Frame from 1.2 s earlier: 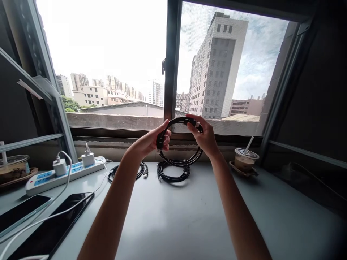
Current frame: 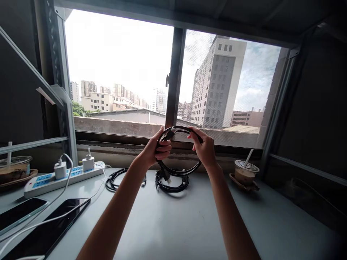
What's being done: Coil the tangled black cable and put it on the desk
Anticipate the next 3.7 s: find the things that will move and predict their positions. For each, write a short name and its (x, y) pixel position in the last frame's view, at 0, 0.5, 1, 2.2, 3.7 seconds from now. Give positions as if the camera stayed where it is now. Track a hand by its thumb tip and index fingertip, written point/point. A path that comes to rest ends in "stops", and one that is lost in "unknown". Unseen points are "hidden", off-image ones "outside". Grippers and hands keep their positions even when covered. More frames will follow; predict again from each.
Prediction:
coiled black cable: (179, 152) (179, 157) (178, 157) (174, 176) (175, 178)
left hand: (164, 127)/(160, 145) (169, 134)/(162, 144) (172, 131)/(164, 145) (166, 167)/(165, 168) (143, 178)/(144, 173)
right hand: (191, 132)/(187, 127) (183, 135)/(180, 130) (173, 143)/(176, 133) (184, 165)/(184, 167) (191, 176)/(193, 174)

